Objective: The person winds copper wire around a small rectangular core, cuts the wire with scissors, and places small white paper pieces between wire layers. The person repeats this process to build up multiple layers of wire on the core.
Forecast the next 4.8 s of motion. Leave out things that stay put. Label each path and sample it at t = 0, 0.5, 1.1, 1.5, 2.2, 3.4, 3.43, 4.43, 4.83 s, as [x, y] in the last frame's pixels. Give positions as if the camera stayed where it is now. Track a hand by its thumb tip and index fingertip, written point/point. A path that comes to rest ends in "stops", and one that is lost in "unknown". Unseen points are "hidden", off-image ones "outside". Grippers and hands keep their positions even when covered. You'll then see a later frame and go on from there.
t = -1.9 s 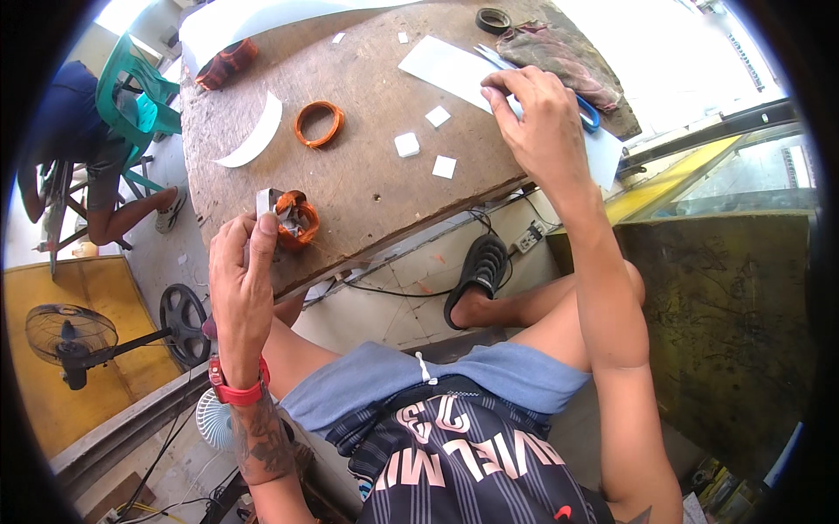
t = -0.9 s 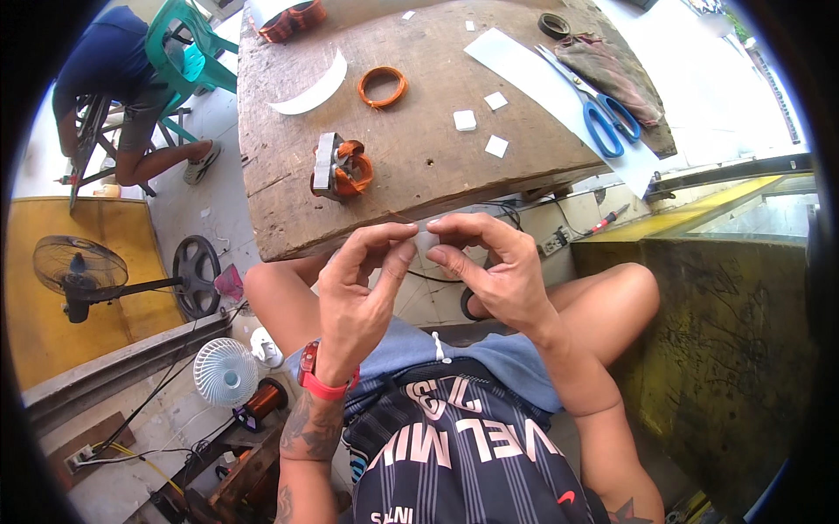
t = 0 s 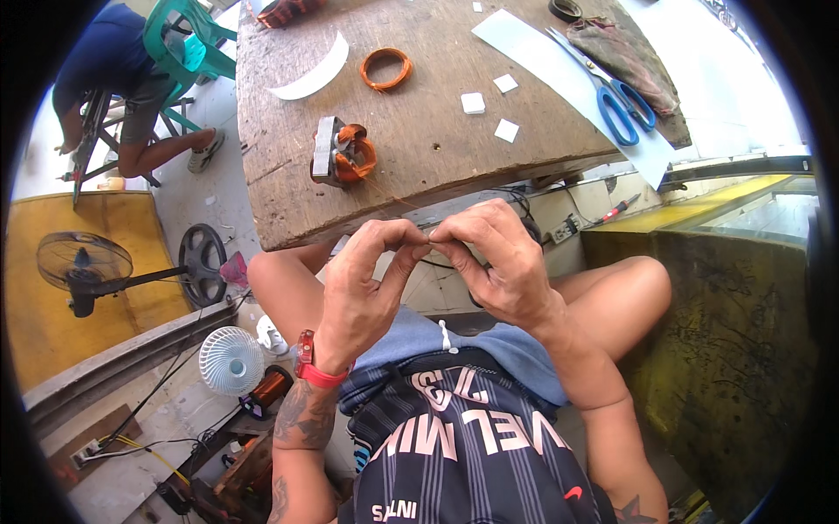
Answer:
metal stator core with copper windings: [342, 152] [342, 152] [342, 152] [345, 153] [367, 161] [370, 169] [370, 170] [372, 160] [373, 159]
small white paper piece: [430, 240] [413, 259] [437, 218] [498, 163] hidden hidden hidden hidden hidden
left hand: [418, 253]/[412, 235] [404, 272]/[397, 253] [339, 231]/[331, 169] [322, 167]/[340, 130] [352, 182]/[341, 160] [360, 200]/[347, 185] [360, 200]/[347, 186] [356, 192]/[350, 183] [374, 199]/[353, 175]
right hand: [441, 246]/[438, 229] [424, 264]/[428, 243] [446, 230]/[454, 204] [503, 172]/[507, 158] [438, 195]/[432, 174] [471, 163]/[473, 125] [457, 183]/[454, 143] [419, 212]/[400, 182] [417, 223]/[395, 180]

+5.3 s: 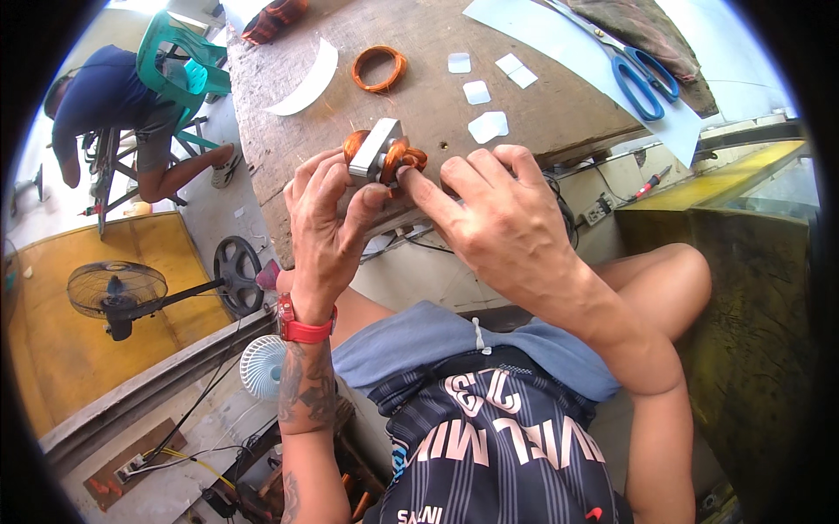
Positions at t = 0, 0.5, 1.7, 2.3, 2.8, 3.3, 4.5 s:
metal stator core with copper windings: [381, 153] [388, 132] [384, 151] [390, 142] [394, 139] [391, 140] [383, 139]
small white paper piece: hidden hidden [470, 203] [405, 165] [408, 166] [408, 164] [388, 152]
left hand: [386, 190]/[368, 173] [381, 153]/[370, 164] [375, 179]/[357, 144] [387, 173]/[370, 159] [393, 173]/[374, 158] [388, 174]/[372, 153] [360, 159]/[355, 154]
right hand: [444, 207]/[414, 169] [445, 189]/[416, 156] [475, 215]/[463, 187] [430, 185]/[421, 160] [429, 184]/[422, 162] [432, 182]/[417, 157] [460, 196]/[439, 150]

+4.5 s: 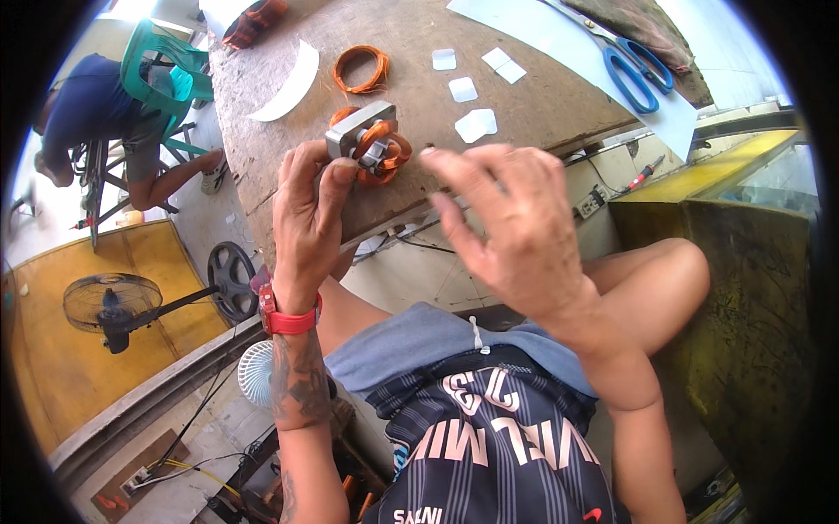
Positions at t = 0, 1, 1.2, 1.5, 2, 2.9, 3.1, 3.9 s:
metal stator core with copper windings: [368, 141] [333, 178] [328, 177] [325, 173] [322, 170] [318, 153] [316, 154] [322, 159]
left hand: [345, 163]/[341, 158] [327, 174]/[303, 166] [305, 174]/[312, 169] [305, 172]/[313, 157] [318, 157]/[314, 125] [342, 166]/[295, 136] [344, 162]/[298, 140] [349, 163]/[298, 149]
right hand: [449, 198]/[426, 152] [353, 235]/[358, 114] [364, 220]/[380, 121] [382, 177]/[356, 114] [335, 42]/[360, 49] [322, 181]/[348, 128] [323, 178]/[350, 131] [336, 192]/[369, 150]

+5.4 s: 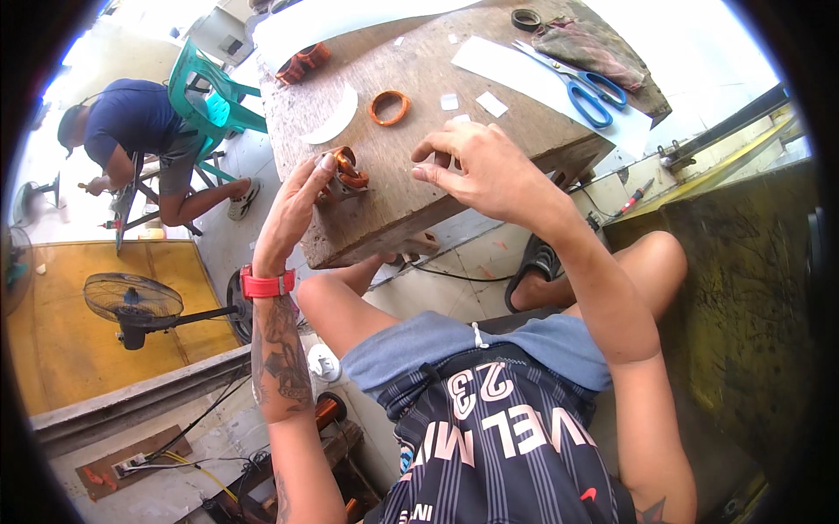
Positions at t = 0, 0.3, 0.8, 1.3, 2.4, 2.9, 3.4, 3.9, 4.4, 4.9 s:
metal stator core with copper windings: [341, 174] [354, 186] stops
copper wire coil ring: [388, 107] [388, 107] [388, 107] [424, 115] [436, 129] stops
small white paper piece: hidden hidden hidden hidden [477, 130] [477, 130] [477, 130] [477, 130] [477, 130] [450, 228]
left hand: [330, 163]/[336, 157] [318, 163]/[338, 175] [382, 214]/[349, 154] [371, 232]/[364, 143] [365, 215]/[330, 165] [363, 216]/[331, 168] [364, 218]/[333, 165] [357, 210]/[327, 161] [330, 226]/[286, 199] [441, 245]/[435, 226]
right hand: [418, 174]/[425, 163] [434, 189]/[440, 175] [441, 121]/[433, 112] [456, 119]/[435, 109] [371, 216]/[370, 191] [383, 220]/[373, 187] [371, 221]/[362, 177] [368, 229]/[364, 171] [481, 153]/[485, 134] [475, 190]/[470, 175]

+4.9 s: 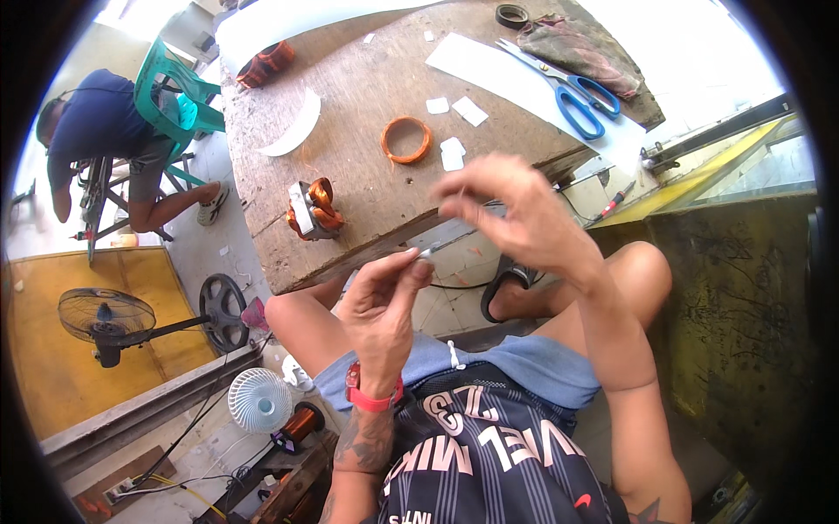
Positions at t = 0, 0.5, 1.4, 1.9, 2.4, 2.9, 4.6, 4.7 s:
metal stator core with copper windings: [313, 210] [313, 210] [306, 222] [304, 226] [302, 229] [302, 230] [313, 215] [313, 215]
small white paper piece: [422, 253] [280, 236] hidden hidden hidden hidden hidden hidden
small white paper piece: [452, 147] [437, 130] [330, 207] [325, 209] [324, 215] hidden hidden hidden
small white paper piece: [452, 160] [452, 160] [452, 160] [452, 160] [452, 160] [452, 160] [422, 238] [415, 244]
left hand: [412, 270]/[406, 250] [277, 246]/[273, 236] [281, 250]/[283, 242] [285, 246]/[288, 240] [286, 249]/[291, 243] [279, 272]/[261, 236] [416, 249]/[412, 230] [408, 254]/[404, 235]
right hand: [450, 211]/[445, 193] [431, 147]/[429, 129] [350, 222]/[347, 204] [344, 223]/[342, 203] [344, 228]/[339, 211] [346, 234]/[340, 217] [436, 106]/[442, 98] [434, 109]/[441, 101]

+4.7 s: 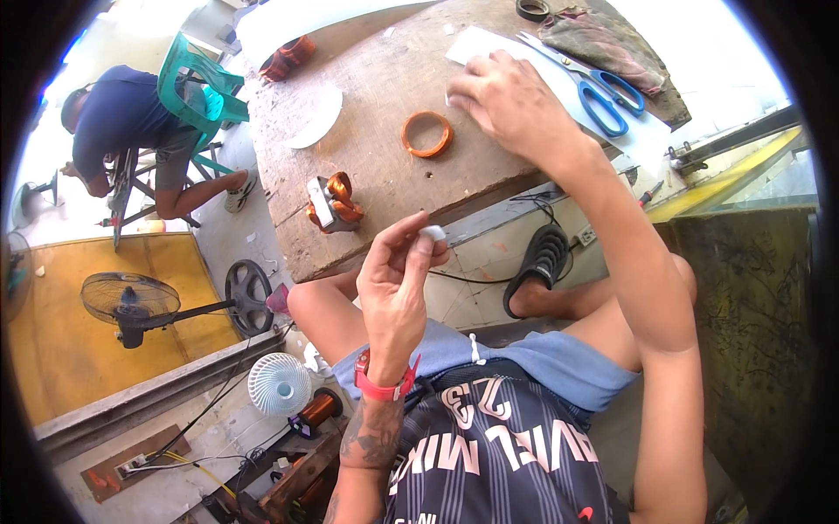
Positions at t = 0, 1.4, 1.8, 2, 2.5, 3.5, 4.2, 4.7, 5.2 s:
metal stator core with copper windings: [333, 203] [333, 203] [333, 200] [322, 209] [322, 215] [321, 217] [327, 209] stops
small white paper piece: [433, 233] [386, 280] [361, 180] hidden hidden hidden hidden hidden hidden
small white paper piece: [451, 98] [387, 280] [362, 179] hidden hidden hidden hidden hidden hidden
left hand: [426, 242]/[423, 223] [386, 296]/[368, 278] [357, 239]/[302, 172] [343, 240]/[289, 176] [342, 243]/[286, 176] [343, 242]/[286, 176] [348, 240]/[293, 171] [342, 241]/[289, 169] [342, 243]/[283, 170]
right hand: [455, 99]/[463, 91] [406, 287]/[394, 267] [398, 175]/[377, 162] [368, 183]/[355, 176] [342, 188]/[329, 178] [339, 192]/[328, 179] [350, 187]/[347, 181] [346, 171]/[329, 154] [348, 131]/[333, 116]

